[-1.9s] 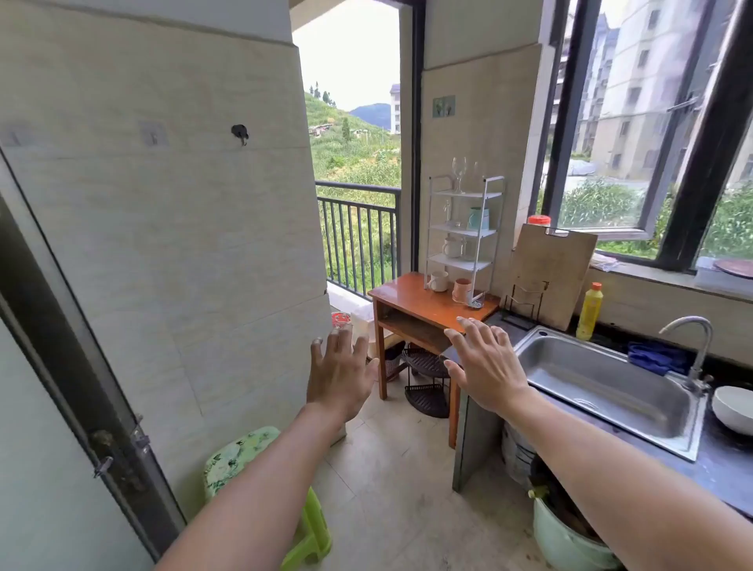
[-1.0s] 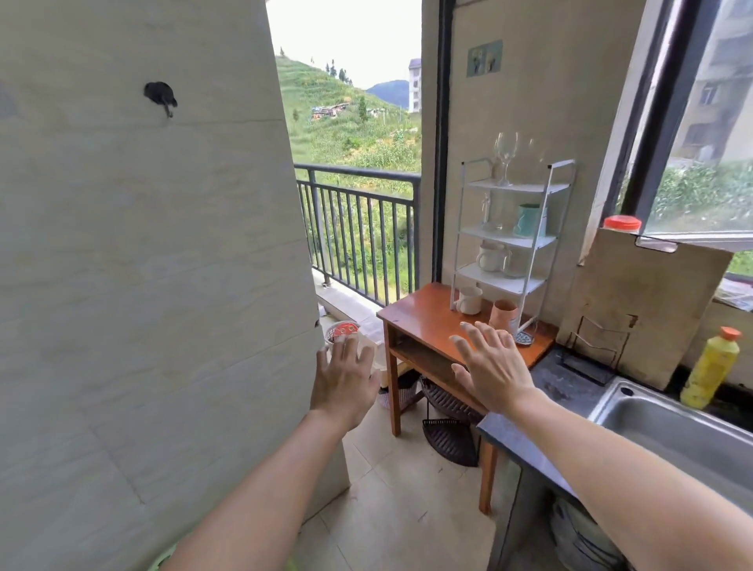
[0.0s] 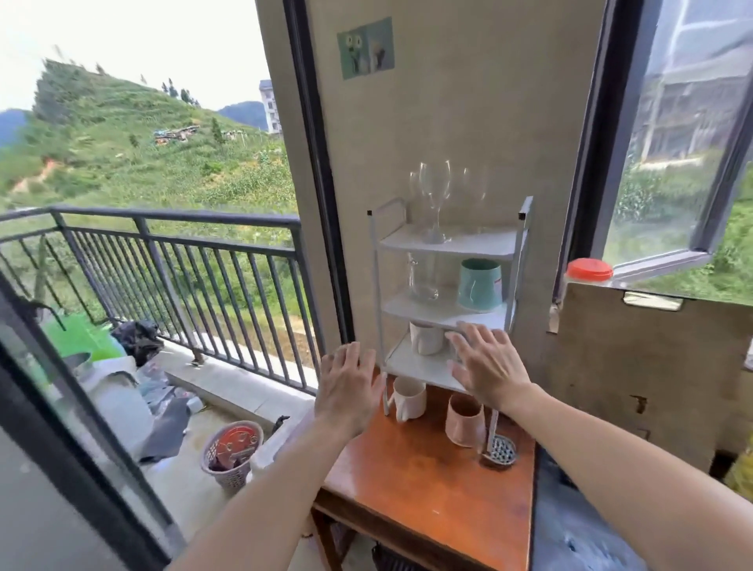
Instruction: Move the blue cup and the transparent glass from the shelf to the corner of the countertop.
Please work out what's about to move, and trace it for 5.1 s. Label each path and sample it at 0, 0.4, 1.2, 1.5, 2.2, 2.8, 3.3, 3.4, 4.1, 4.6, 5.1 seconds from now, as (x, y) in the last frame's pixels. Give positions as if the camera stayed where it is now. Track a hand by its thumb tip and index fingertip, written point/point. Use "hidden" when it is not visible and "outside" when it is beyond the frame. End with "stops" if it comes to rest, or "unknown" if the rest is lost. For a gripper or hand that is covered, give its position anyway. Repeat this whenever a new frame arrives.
blue-green mug: (479, 284) (479, 284) (467, 286) (458, 297) (609, 459) hidden hidden hidden hidden hidden hidden
curved clear glass mug: (424, 277) (424, 277) (416, 274) (405, 278) (519, 410) outside hidden hidden hidden hidden hidden
left hand: (384, 371)/(372, 353) (401, 310)/(395, 296) (419, 276)/(408, 284) (412, 292)/(393, 295) (523, 442)/(489, 431) outside unknown
right hand: (455, 371)/(458, 342) (454, 302)/(470, 287) (464, 291)/(475, 298) (448, 307)/(467, 309) (603, 495)/(640, 535) unknown

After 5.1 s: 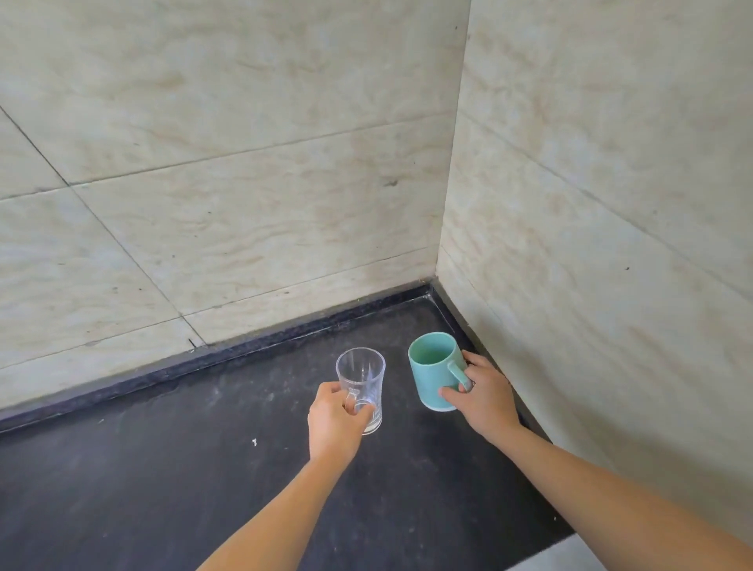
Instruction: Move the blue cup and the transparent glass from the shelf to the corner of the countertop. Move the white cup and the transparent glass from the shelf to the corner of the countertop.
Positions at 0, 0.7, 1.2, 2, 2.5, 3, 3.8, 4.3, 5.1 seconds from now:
blue-green mug: (435, 371) (418, 310) (423, 312) (418, 296) stops
curved clear glass mug: (361, 387) (373, 314) (379, 308) (373, 329) stops
left hand: (366, 408)/(349, 424) (378, 330)/(366, 341) (383, 324)/(377, 325) (224, 337)/(209, 328) outside unknown
right hand: (440, 389)/(452, 363) (418, 323)/(431, 325) (419, 325)/(431, 329) (322, 297)/(320, 282) outside unknown

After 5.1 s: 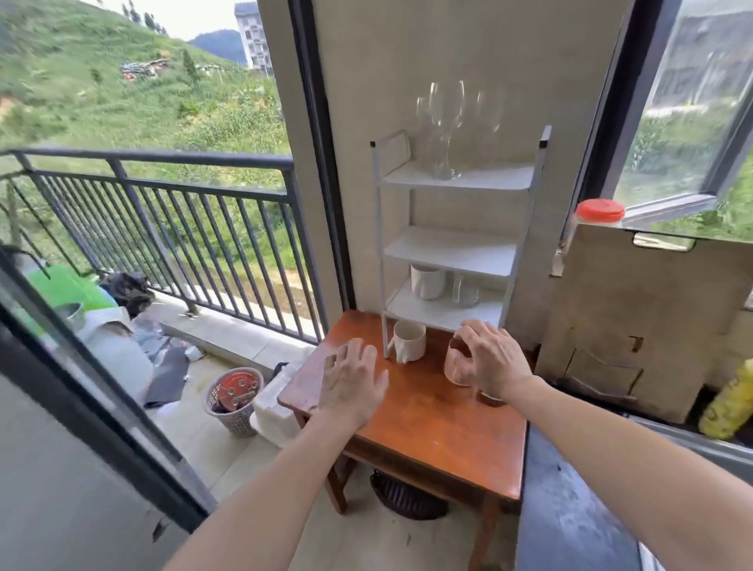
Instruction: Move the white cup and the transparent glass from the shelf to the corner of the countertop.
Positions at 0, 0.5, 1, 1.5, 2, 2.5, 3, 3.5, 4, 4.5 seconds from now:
white mug: (427, 281) (427, 281) (429, 285) (420, 290) (426, 316) (611, 453) outside hidden hidden hidden
faceted clear glass mug: (466, 290) (466, 290) (472, 295) (459, 298) (466, 322) (705, 538) hidden hidden hidden hidden
left hand: (386, 368)/(375, 356) (405, 297)/(399, 290) (423, 281)/(418, 284) (416, 300)/(407, 302) (419, 331)/(412, 326) (587, 478)/(576, 460) outside unknown
right hand: (455, 354)/(463, 341) (445, 300)/(455, 295) (456, 286)/(463, 289) (446, 291)/(459, 297) (455, 336)/(466, 348) (672, 562)/outside unknown

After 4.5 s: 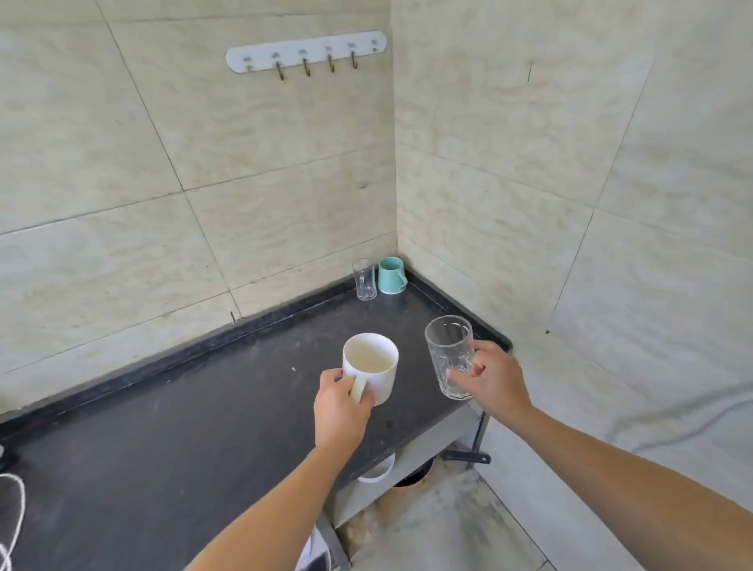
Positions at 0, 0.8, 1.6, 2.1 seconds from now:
white mug: (371, 367) (389, 301) (384, 297) (385, 287)
faceted clear glass mug: (452, 357) (430, 280) (411, 283) (410, 274)
left hand: (366, 387)/(356, 380) (393, 312)/(383, 315) (391, 308)/(388, 315) (382, 295)/(374, 302)
right hand: (453, 378)/(480, 384) (432, 291)/(447, 288) (411, 293)/(423, 295) (413, 271)/(421, 262)

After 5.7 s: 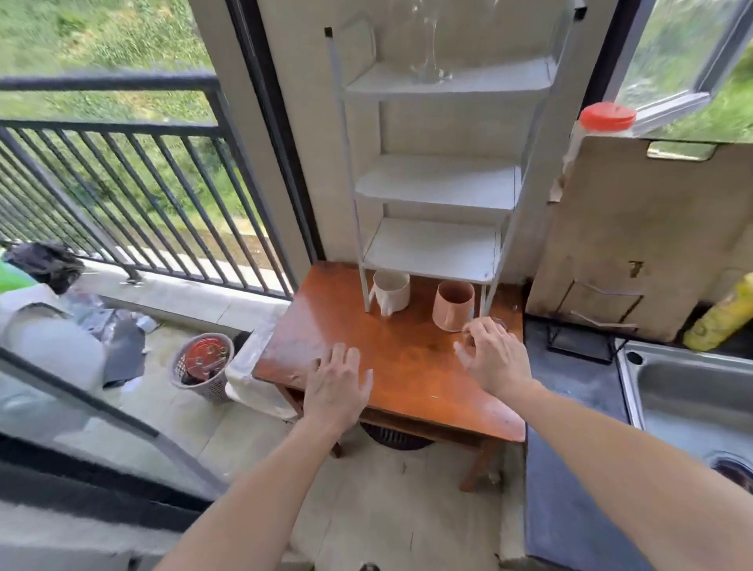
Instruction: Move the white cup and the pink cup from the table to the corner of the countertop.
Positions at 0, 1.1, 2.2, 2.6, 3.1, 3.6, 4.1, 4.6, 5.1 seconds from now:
off-white mug: (391, 291) (388, 299) (688, 411) outside hidden hidden hidden hidden hidden
pink mug: (453, 305) (450, 314) outside outside hidden hidden hidden hidden hidden
left hand: (370, 367)/(356, 362) (391, 315)/(386, 320) (675, 452)/(644, 420) outside unknown
right hand: (458, 343)/(467, 334) (439, 327)/(451, 335) outside unknown

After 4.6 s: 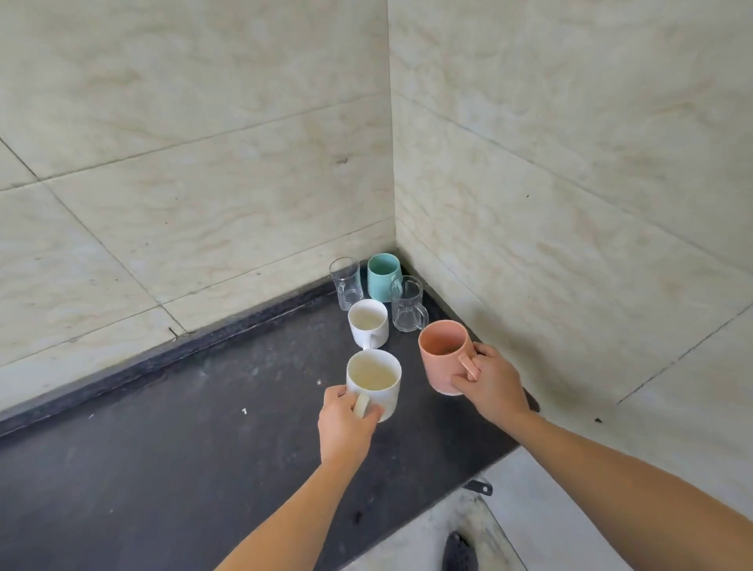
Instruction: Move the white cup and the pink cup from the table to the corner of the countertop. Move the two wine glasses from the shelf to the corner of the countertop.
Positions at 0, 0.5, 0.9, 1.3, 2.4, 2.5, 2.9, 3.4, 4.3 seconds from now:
off-white mug: (373, 384) (391, 369) (395, 362) (395, 363) hidden hidden hidden hidden hidden
left hand: (374, 402)/(359, 395) (396, 389)/(388, 390) (404, 382)/(395, 386) (375, 359)/(364, 362) unknown
right hand: (452, 374)/(463, 356) (445, 365)/(451, 361) (445, 368)/(454, 366) (441, 330)/(452, 315) outside unknown

